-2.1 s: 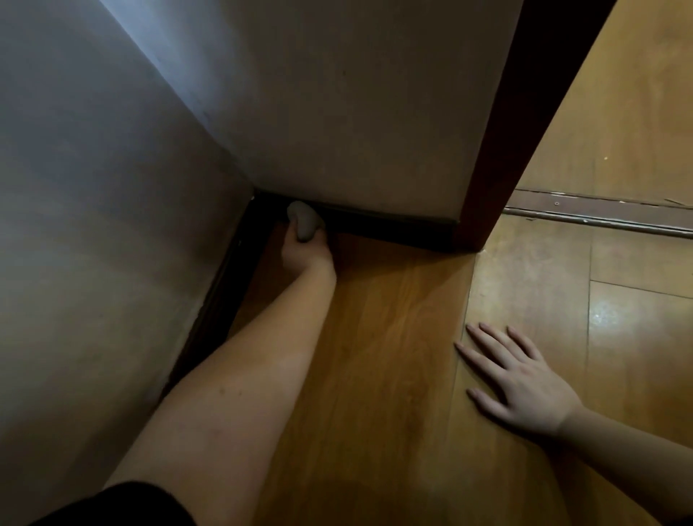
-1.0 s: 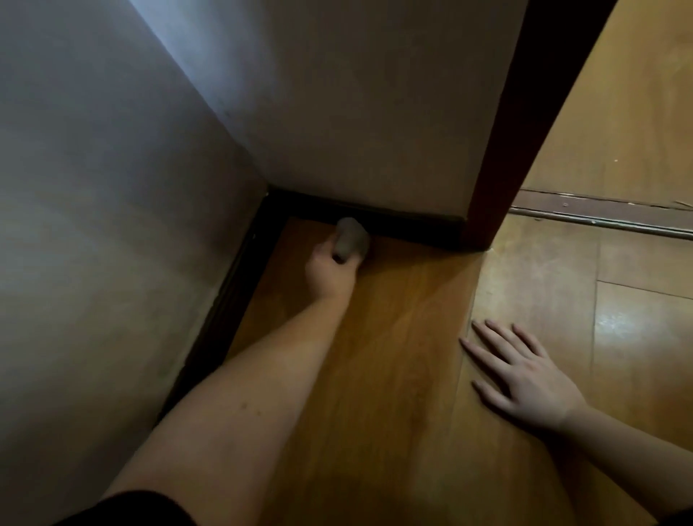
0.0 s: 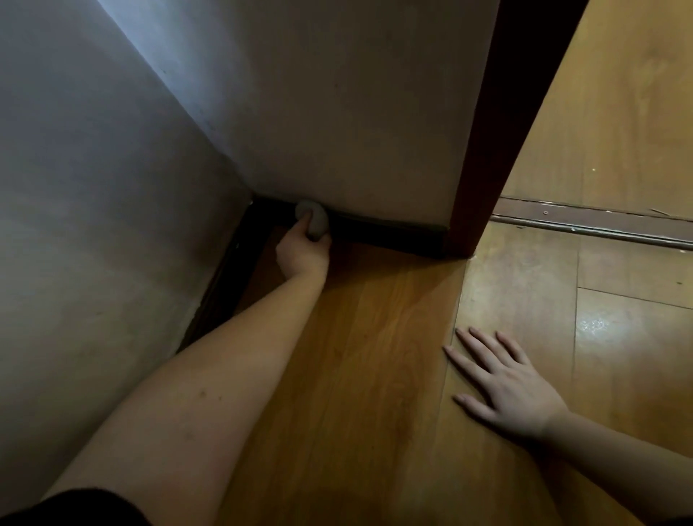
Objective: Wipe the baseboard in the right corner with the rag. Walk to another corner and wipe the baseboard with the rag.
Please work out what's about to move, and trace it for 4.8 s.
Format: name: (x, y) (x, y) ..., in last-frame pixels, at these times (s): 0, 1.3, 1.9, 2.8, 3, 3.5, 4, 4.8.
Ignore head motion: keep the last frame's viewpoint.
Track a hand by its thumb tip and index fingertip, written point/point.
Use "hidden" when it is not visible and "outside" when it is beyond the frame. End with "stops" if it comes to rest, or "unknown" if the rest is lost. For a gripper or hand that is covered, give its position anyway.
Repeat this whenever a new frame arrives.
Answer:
folded gray rag: (313, 219) (407, 297) hidden hidden hidden hidden hidden hidden
left hand: (324, 231)/(305, 213) (407, 299)/(406, 263) unknown
right hand: (454, 392)/(448, 342) (449, 337)/(436, 262) unknown

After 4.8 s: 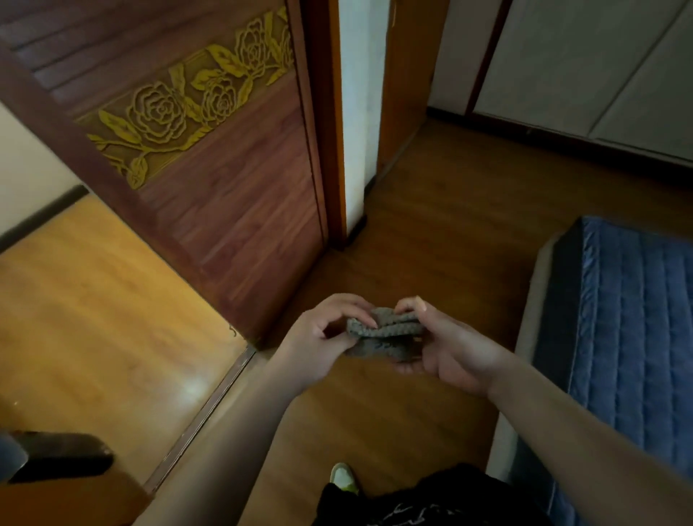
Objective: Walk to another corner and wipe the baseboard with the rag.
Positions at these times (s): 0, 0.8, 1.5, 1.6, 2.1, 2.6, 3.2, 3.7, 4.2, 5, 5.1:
folded gray rag: (384, 332) (508, 193) (455, 128) (453, 122) (448, 104) (410, 125) (384, 206) (380, 221) (369, 220) (364, 235) (372, 231)
left hand: (355, 332)/(373, 327) (512, 178)/(497, 187) (446, 140)/(443, 124) (448, 126)/(443, 118) (440, 115)/(438, 97) (409, 129)/(406, 115) (380, 209)/(378, 199) (368, 232)/(365, 225) (370, 267)/(361, 250) (363, 272)/(358, 257) (364, 272)/(358, 256)
right hand: (404, 308)/(384, 314) (512, 196)/(504, 191) (461, 127)/(445, 122) (455, 123)/(443, 121) (451, 107)/(445, 99) (411, 132)/(405, 123) (384, 209)/(384, 202) (381, 224)/(381, 214) (369, 223)/(371, 215) (365, 240)/(364, 232) (372, 235)/(372, 227)

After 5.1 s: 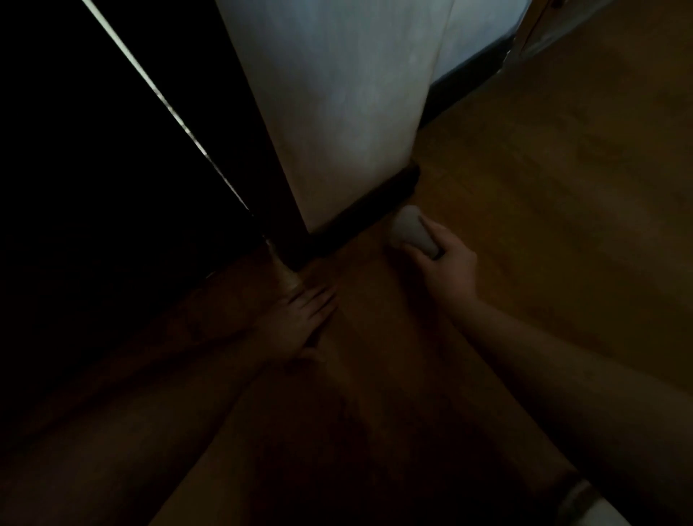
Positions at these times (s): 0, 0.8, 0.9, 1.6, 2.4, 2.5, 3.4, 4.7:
folded gray rag: (413, 231) (367, 230) (354, 238) (421, 196) (442, 231) (481, 230) (528, 235) (515, 44)
left hand: (330, 356)/(337, 291) (318, 359)/(320, 299) (317, 359)/(319, 299) (320, 355)/(329, 291) (353, 313)/(364, 273) (372, 302)/(385, 260) (436, 257)/(442, 220) (444, 238)/(447, 208)
right hand: (406, 247)/(419, 217) (353, 238)/(375, 217) (342, 249)/(361, 227) (419, 207)/(440, 187) (439, 245)/(451, 216) (476, 244)/(494, 215) (521, 248)/(545, 222) (509, 54)/(528, 32)

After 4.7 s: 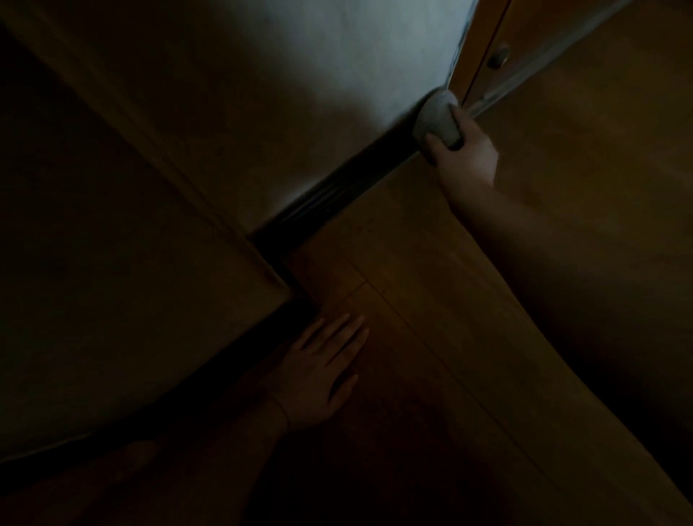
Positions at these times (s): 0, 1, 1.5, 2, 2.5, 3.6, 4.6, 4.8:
folded gray rag: (437, 119) (458, 138) (323, 223) (448, 159) (430, 152) (581, 348) outside hidden
left hand: (356, 373)/(362, 327) (356, 373)/(362, 327) (351, 373)/(353, 341) (352, 372)/(361, 325) (354, 374)/(361, 325) (363, 378)/(360, 326) outside unknown
right hand: (429, 134)/(455, 104) (452, 149)/(476, 125) (315, 243)/(332, 212) (445, 166)/(465, 155) (421, 171)/(445, 144) (577, 378)/(579, 315) unknown

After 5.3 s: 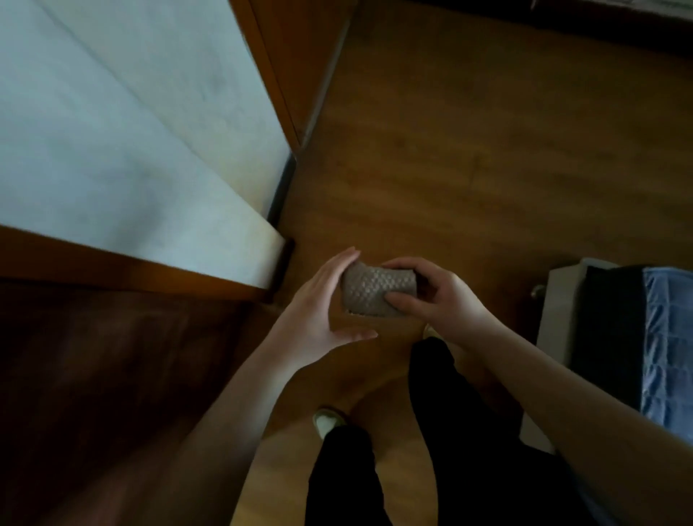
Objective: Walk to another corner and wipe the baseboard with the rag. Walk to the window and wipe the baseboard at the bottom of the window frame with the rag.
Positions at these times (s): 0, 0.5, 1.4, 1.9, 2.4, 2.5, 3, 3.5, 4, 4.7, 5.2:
folded gray rag: (378, 290) (565, 66) outside outside outside outside outside outside outside outside outside
left hand: (378, 330)/(361, 250) (556, 90)/(498, 54) outside outside outside outside outside outside (376, 7)/outside (371, 55)/(362, 29) (370, 54)/(361, 29)
right hand: (386, 295)/(381, 265) (622, 56)/(568, 36) outside outside outside outside outside outside outside outside outside

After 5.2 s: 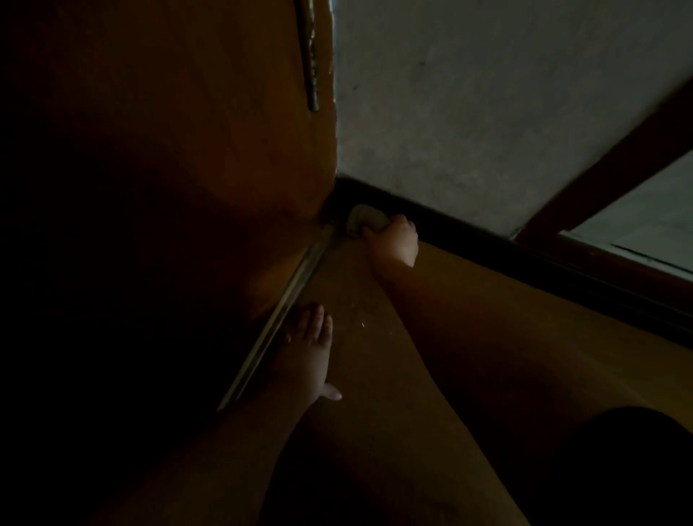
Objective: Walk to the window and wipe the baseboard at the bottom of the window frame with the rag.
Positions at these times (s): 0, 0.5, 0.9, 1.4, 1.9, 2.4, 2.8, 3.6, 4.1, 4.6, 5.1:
folded gray rag: (367, 220) (498, 274) (413, 240) (346, 199) (470, 246) (444, 235) (350, 183) (588, 276) (549, 318) (499, 278) (654, 339)
left hand: (340, 387)/(327, 308) (344, 390)/(330, 309) (341, 388)/(329, 309) (341, 386)/(328, 308) (343, 388)/(329, 308) (342, 387)/(329, 308) (338, 384)/(328, 306) (414, 401)/(424, 321) (430, 416)/(440, 328) stops
right hand: (365, 227)/(388, 222) (495, 284)/(525, 277) (407, 249)/(431, 242) (345, 206)/(368, 202) (466, 253)/(490, 249) (439, 245)/(465, 238) (342, 189)/(370, 186) (580, 286)/(613, 290) (542, 330)/(570, 320) (498, 287)/(522, 273) (645, 351)/(682, 350)

